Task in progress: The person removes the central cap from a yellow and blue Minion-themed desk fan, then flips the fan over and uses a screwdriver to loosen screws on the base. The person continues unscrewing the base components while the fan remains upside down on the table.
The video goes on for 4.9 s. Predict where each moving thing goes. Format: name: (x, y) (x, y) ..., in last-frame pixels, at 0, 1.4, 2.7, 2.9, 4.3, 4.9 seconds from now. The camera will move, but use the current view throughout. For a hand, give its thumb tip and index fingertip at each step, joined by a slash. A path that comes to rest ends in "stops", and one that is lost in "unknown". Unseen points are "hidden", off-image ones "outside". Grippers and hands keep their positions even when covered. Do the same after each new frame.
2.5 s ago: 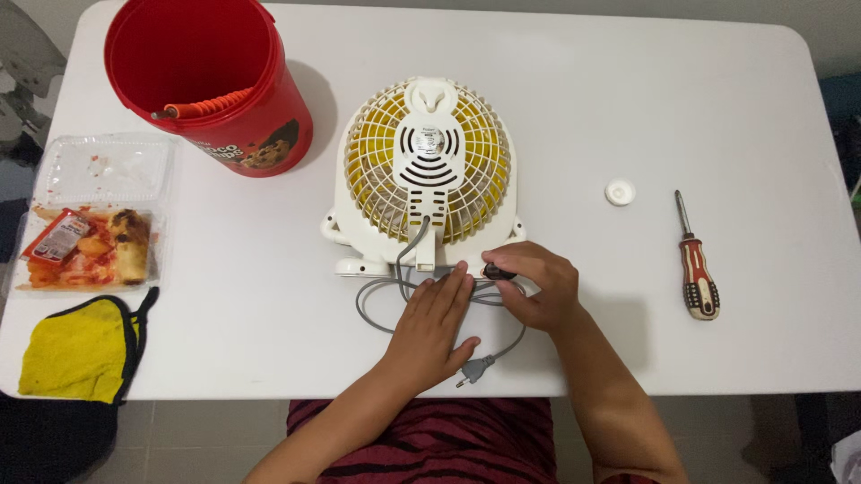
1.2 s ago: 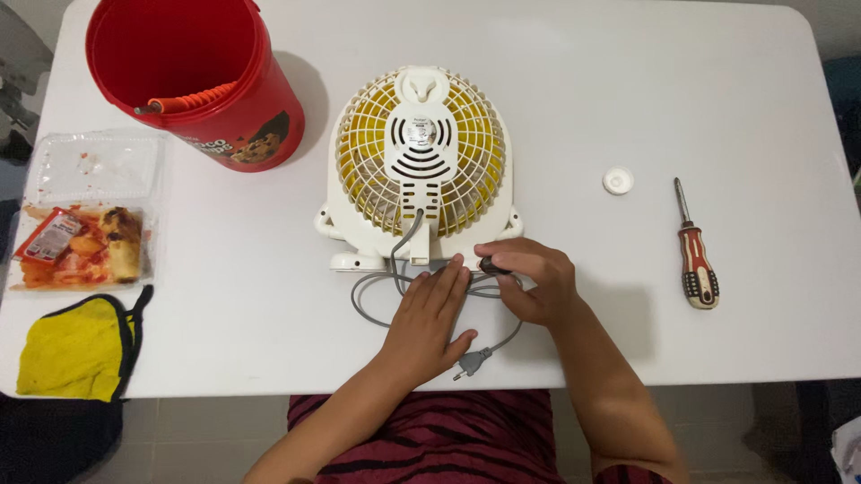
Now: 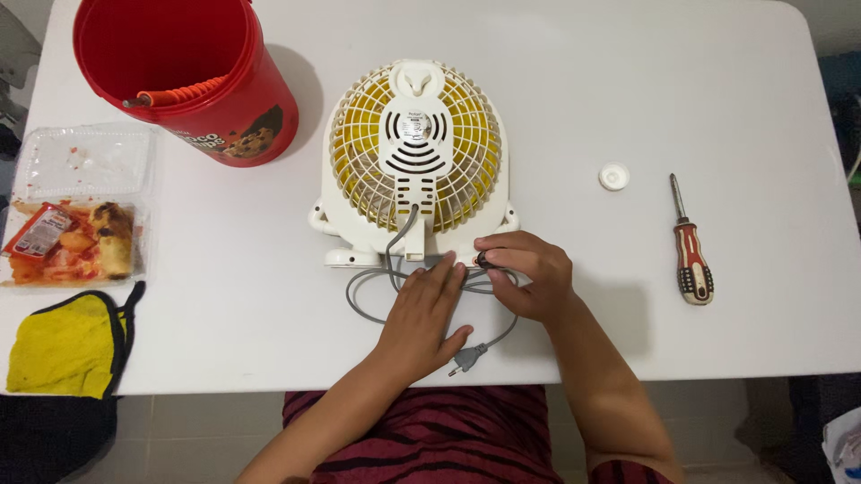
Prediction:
left hand: (469, 330)/(459, 265) (467, 329)/(459, 265) (402, 290)/(357, 243) stops
right hand: (488, 264)/(494, 255) (473, 269)/(492, 249) (470, 269)/(486, 254) (488, 263)/(494, 251) (473, 271)/(494, 256) (499, 264)/(508, 253)

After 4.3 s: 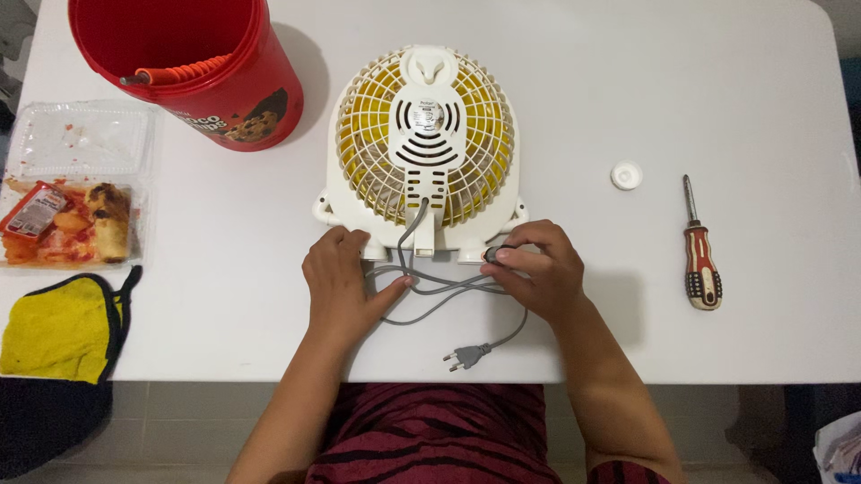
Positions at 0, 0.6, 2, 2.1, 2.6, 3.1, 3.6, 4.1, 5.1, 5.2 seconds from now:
right hand: (478, 266)/(501, 252) (506, 261)/(516, 250) (506, 253)/(503, 248) (509, 253)/(504, 250) (512, 253)/(508, 249) (488, 272)/(497, 262) (489, 257)/(504, 241) (495, 256)/(509, 242) (503, 254)/(510, 237) (502, 254)/(512, 237)

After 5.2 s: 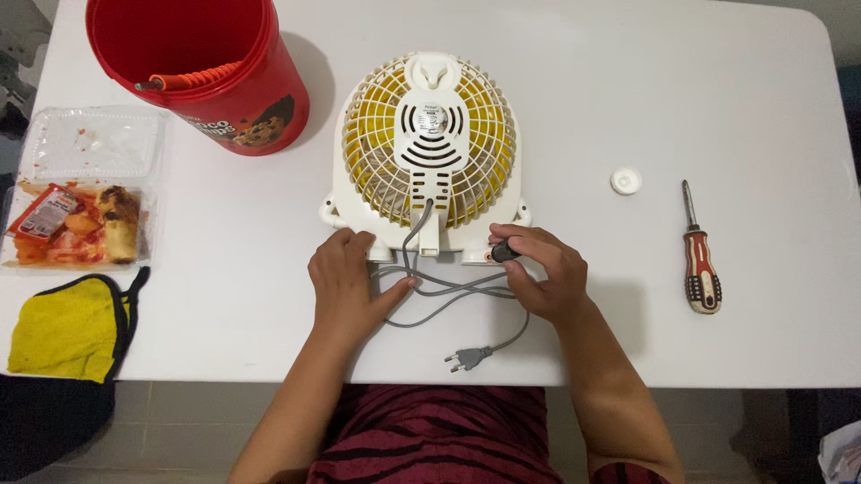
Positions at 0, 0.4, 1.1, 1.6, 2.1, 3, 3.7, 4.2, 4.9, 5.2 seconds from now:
black and yellow screwdriver: (504, 251) (508, 252) (501, 254) (503, 254) (502, 253) (538, 246) (542, 279) (463, 300) (743, 278) (772, 348)
grey power cord with plug: (452, 289) (452, 289) (452, 289) (452, 289) (452, 289) (452, 289) (452, 289) (452, 289) (496, 298) (523, 279)
left hand: (411, 286)/(371, 234) (412, 287)/(370, 234) (412, 289)/(371, 235) (412, 289)/(371, 236) (412, 288)/(371, 235) (412, 288)/(366, 234) (377, 298)/(370, 264) (396, 318)/(389, 317) (480, 419)/(498, 388) (551, 406)/(570, 338)
right hand: (505, 256)/(514, 238) (509, 255)/(523, 240) (489, 263)/(513, 245) (492, 257)/(512, 237) (498, 256)/(506, 239) (534, 252)/(564, 226) (567, 291)/(607, 259) (484, 310)/(518, 275) (788, 300)/(819, 273) (821, 365)/(851, 350)

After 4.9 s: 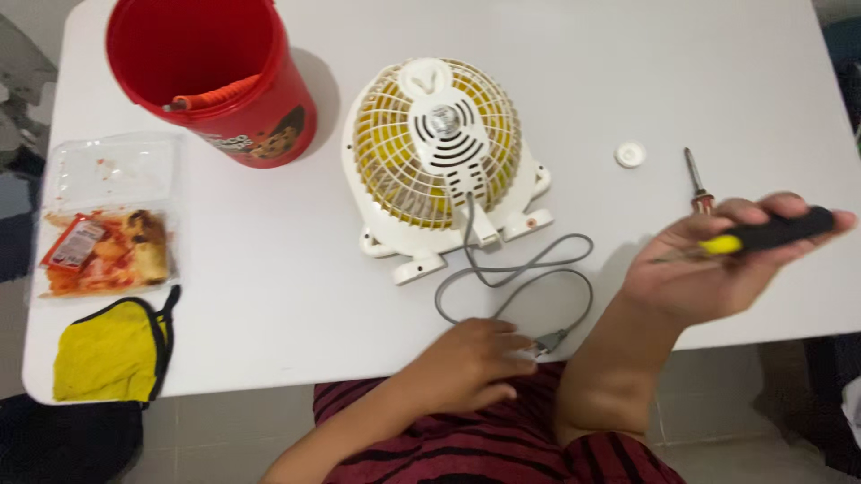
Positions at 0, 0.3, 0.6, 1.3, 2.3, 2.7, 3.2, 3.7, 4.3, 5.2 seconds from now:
black and yellow screwdriver: (748, 238) (780, 301) (709, 294) (544, 264) (415, 279) (420, 272) (415, 277) (401, 285) (431, 279) (422, 277)
grey power cord with plug: (518, 278) (543, 258) (519, 259) stops
left hand: (508, 397)/(523, 366) (573, 379)/(586, 313) (566, 378)/(579, 344) (421, 298)/(422, 308) (410, 291)/(401, 264) (408, 291)/(400, 263) (408, 292)/(402, 266) (406, 292)/(398, 265) (410, 290)/(403, 267) (418, 291)/(405, 268)
right hand: (792, 254)/(819, 226) (827, 312)/(854, 295) (744, 303)/(782, 276) (555, 273)/(587, 248) (412, 295)/(417, 271) (401, 290)/(446, 263) (414, 292)/(432, 261) (422, 299)/(391, 282) (442, 296)/(415, 271) (430, 293)/(429, 275)

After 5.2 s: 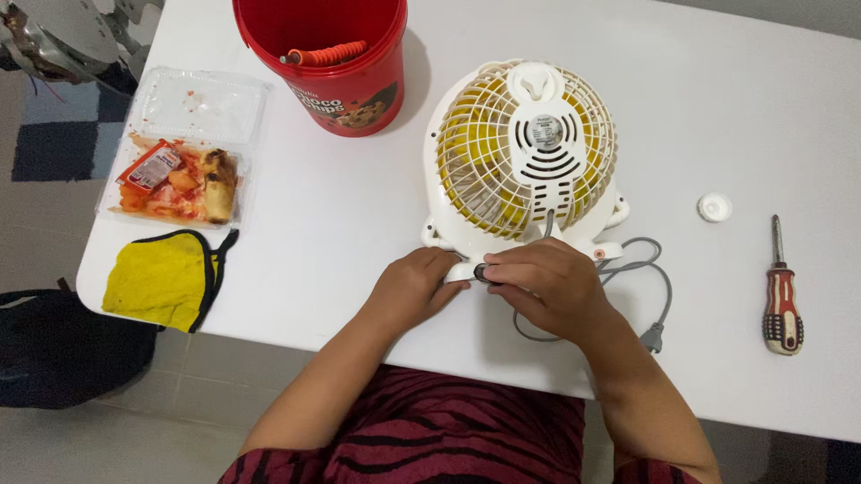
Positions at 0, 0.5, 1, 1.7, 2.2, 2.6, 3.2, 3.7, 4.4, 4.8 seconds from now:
left hand: (466, 286)/(458, 261) (463, 284)/(459, 257) (464, 284)/(459, 256) (464, 284)/(460, 257) (475, 281)/(488, 251) (484, 285)/(484, 262) stops

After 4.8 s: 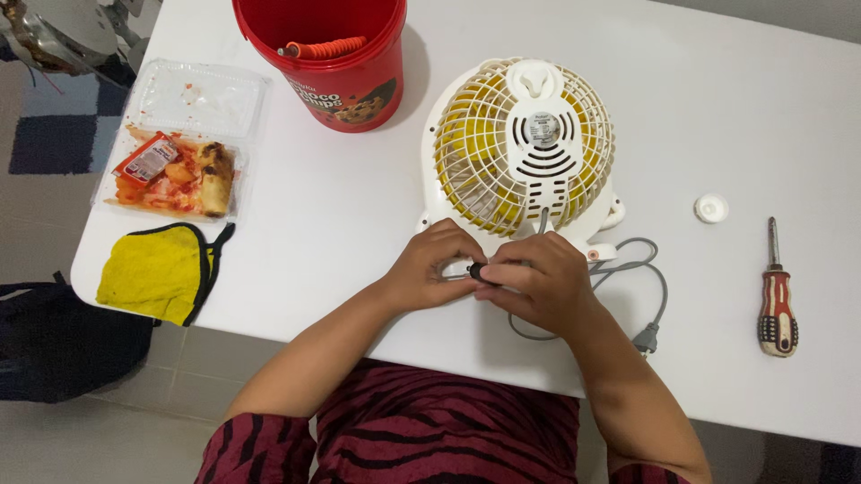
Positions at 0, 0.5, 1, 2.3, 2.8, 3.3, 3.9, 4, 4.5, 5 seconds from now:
left hand: (478, 288)/(480, 262) (477, 287)/(480, 260) (470, 277)/(466, 250) (454, 281)/(450, 255) stops
right hand: (477, 294)/(487, 269) (477, 288)/(491, 268) (483, 284)/(494, 261) (475, 284)/(481, 263) (466, 278)/(474, 257) (476, 277)/(480, 261) (473, 284)/(476, 256) (466, 282)/(470, 252) (480, 280)/(481, 258) (474, 287)/(475, 255)

